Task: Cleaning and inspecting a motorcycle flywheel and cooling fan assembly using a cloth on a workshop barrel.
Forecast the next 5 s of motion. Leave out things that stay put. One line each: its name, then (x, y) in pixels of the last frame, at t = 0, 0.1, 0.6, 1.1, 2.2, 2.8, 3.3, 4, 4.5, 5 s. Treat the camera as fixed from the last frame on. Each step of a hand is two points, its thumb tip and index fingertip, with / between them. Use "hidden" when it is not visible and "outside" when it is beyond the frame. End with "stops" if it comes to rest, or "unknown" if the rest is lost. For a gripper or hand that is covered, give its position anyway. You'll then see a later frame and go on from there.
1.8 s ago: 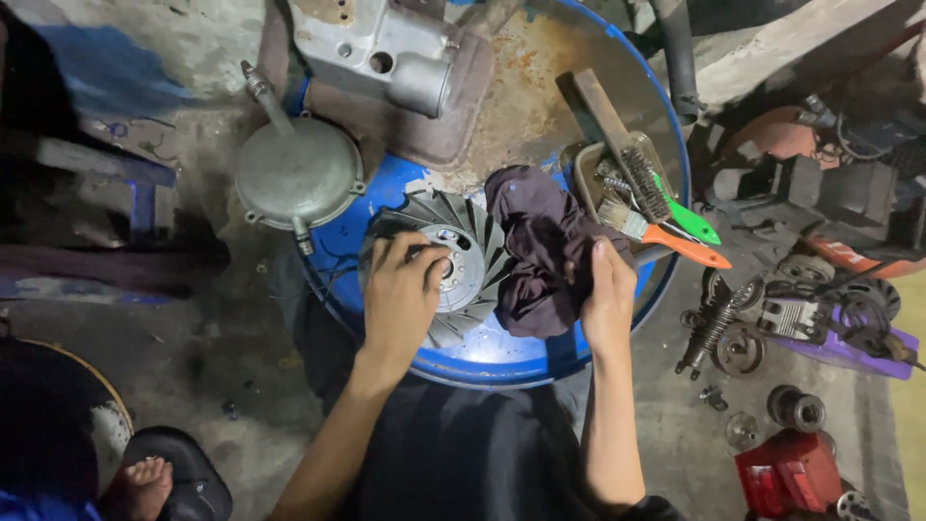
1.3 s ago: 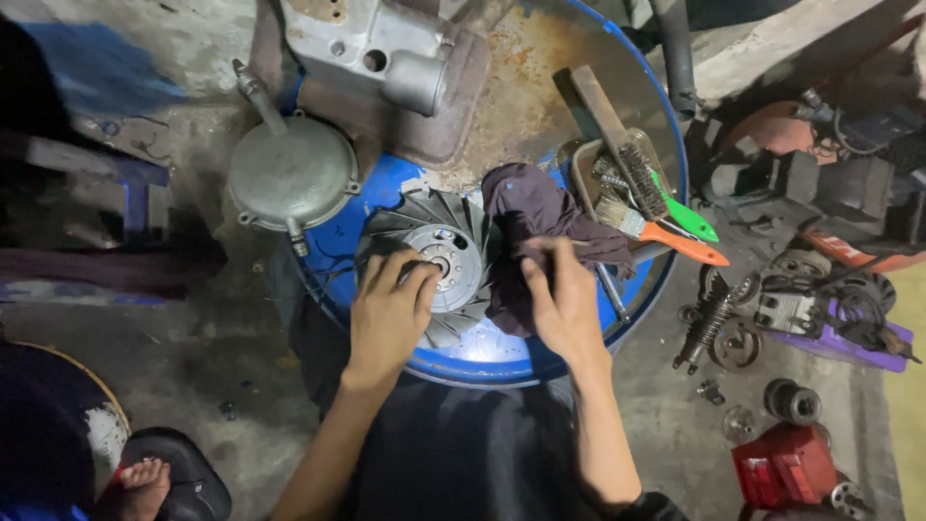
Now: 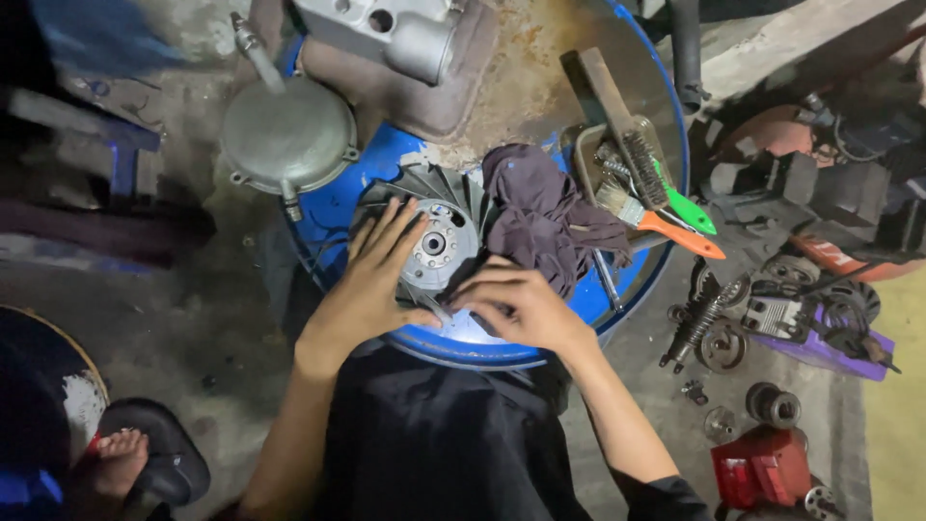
small dark piece of sandpaper: (451, 300) (464, 283) (444, 301) (460, 308) (494, 264) (498, 254) (484, 274) (493, 271) (519, 248) (513, 254)
left hand: (439, 331)/(428, 221) (432, 342)/(430, 224) (435, 343)/(432, 222) (436, 343)/(432, 222) (470, 332)/(431, 223) stops
right hand: (459, 298)/(455, 308) (475, 287)/(473, 295) (450, 310)/(442, 316) (461, 322)/(458, 320) (493, 274)/(493, 268) (502, 256)/(493, 257) (479, 278)/(484, 273) (488, 278)/(501, 260) (521, 251)/(526, 247) (512, 259)/(512, 259)

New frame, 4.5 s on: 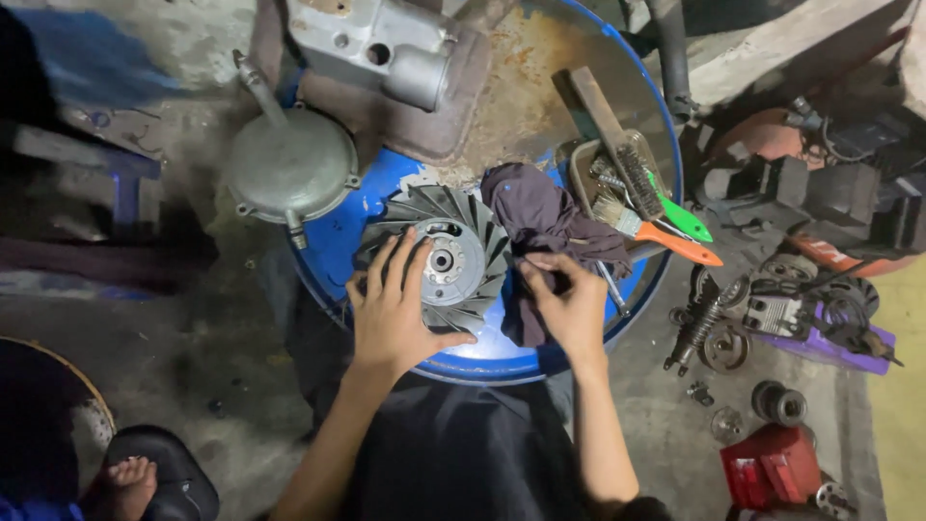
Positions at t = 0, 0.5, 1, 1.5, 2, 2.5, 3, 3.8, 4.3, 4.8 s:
small dark piece of sandpaper: (519, 263) (514, 270) (513, 255) (512, 260) (509, 264) (508, 259) (498, 261) (501, 234) (501, 224) (484, 281)
right hand: (522, 267)/(527, 262) (513, 275)/(514, 275) (513, 256)/(514, 258) (513, 262)/(512, 259) (500, 270)/(522, 281) (506, 261)/(532, 280) (493, 265)/(512, 285) (502, 246)/(514, 251) (503, 224)/(505, 228) (482, 286)/(488, 290)

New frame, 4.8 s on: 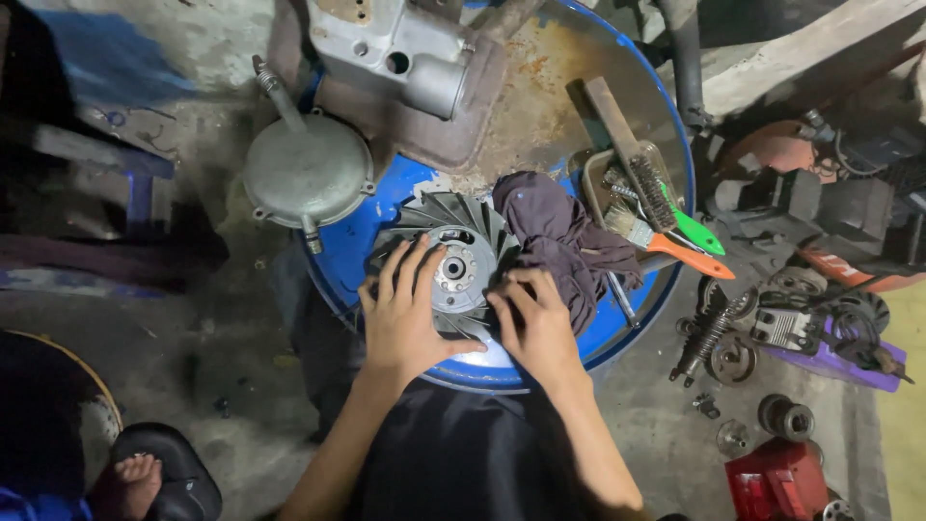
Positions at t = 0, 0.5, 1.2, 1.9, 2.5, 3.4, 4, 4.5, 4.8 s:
small dark piece of sandpaper: (495, 291) (495, 263) (489, 246) (492, 238) (494, 278) (489, 288) (474, 246) (490, 290) (470, 234)
left hand: (481, 351)/(442, 252) (482, 352)/(442, 251) (483, 352)/(441, 254) (483, 353)/(442, 254) (481, 352)/(443, 254) (463, 305)/(443, 248) (457, 295)/(432, 244) (427, 295)/(413, 247) (425, 292)/(417, 247)
right hand: (493, 295)/(498, 300) (484, 267)/(489, 264) (487, 251)/(493, 244) (488, 240)/(491, 238) (491, 283)/(492, 280) (487, 292)/(489, 290) (474, 251)/(472, 249) (489, 296)/(489, 298) (472, 237)/(471, 235)

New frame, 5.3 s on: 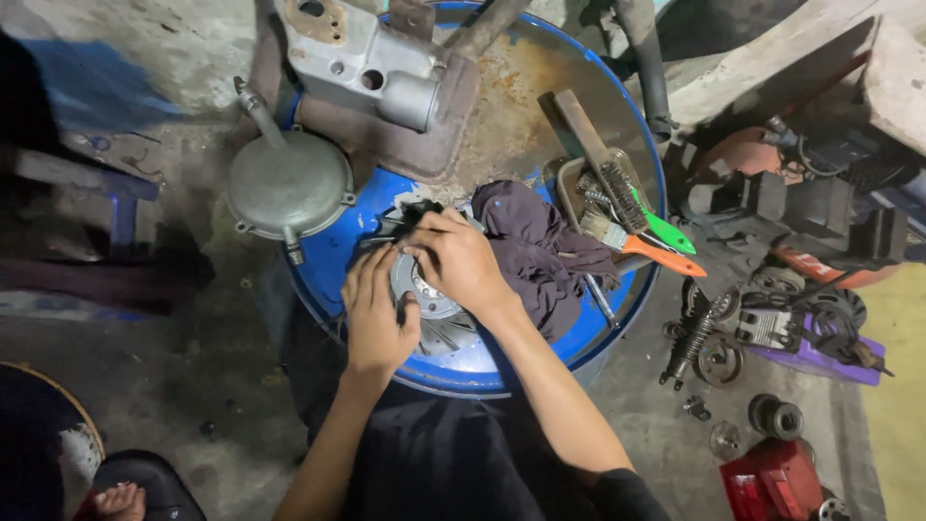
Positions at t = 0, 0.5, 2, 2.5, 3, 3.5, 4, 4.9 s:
small dark piece of sandpaper: (407, 245) (448, 237) (418, 239) (472, 251) (445, 309) (389, 265) (451, 234) (413, 284)
left hand: (406, 297)/(395, 252) (406, 300)/(387, 253) (385, 290)/(383, 252) (391, 288)/(386, 252) (389, 287)/(386, 251) (384, 297)/(383, 249) (384, 290)/(382, 250) (386, 288)/(386, 249)
right hand: (413, 250)/(411, 250) (447, 238)/(448, 234) (417, 248)/(419, 243) (468, 255)/(472, 254) (443, 320)/(445, 326) (398, 261)/(397, 256) (445, 239)/(449, 236) (414, 294)/(417, 300)

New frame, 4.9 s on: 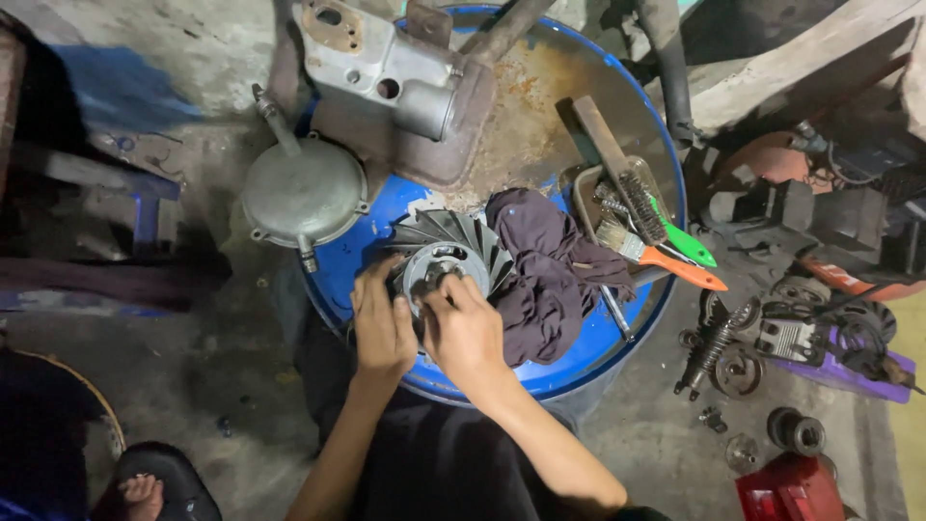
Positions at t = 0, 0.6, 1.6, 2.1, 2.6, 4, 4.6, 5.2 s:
small dark piece of sandpaper: (425, 295) (477, 253) (403, 274) (489, 276) (451, 314) (490, 301) (407, 289) (482, 253)
left hand: (399, 299)/(399, 259) (395, 300)/(398, 260) (388, 310)/(395, 260) (384, 309)/(396, 260) (388, 307)/(395, 259) (386, 306)/(393, 258) stops
right hand: (426, 305)/(429, 311) (470, 255)/(475, 253) (412, 277)/(420, 276) (485, 281)/(491, 282) (444, 325)/(450, 333) (484, 303)/(493, 305) (411, 300)/(419, 299) (475, 254)/(483, 255)

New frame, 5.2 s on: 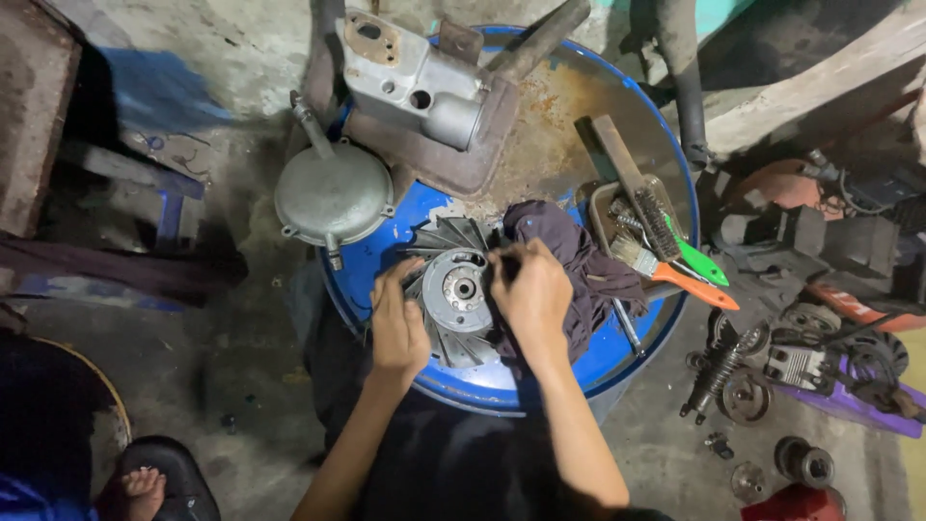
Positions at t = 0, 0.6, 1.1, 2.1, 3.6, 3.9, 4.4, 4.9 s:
small dark piece of sandpaper: (501, 260) (512, 310) (439, 306) (510, 309) (505, 309) (460, 313) (451, 257) (510, 306)
right hand: (494, 261)/(501, 263) (507, 314)/(512, 320) (435, 319)/(443, 327) (502, 313)/(510, 316) (500, 324)/(505, 323) (455, 325)/(463, 331) (445, 259)/(453, 261) (507, 309)/(514, 315)

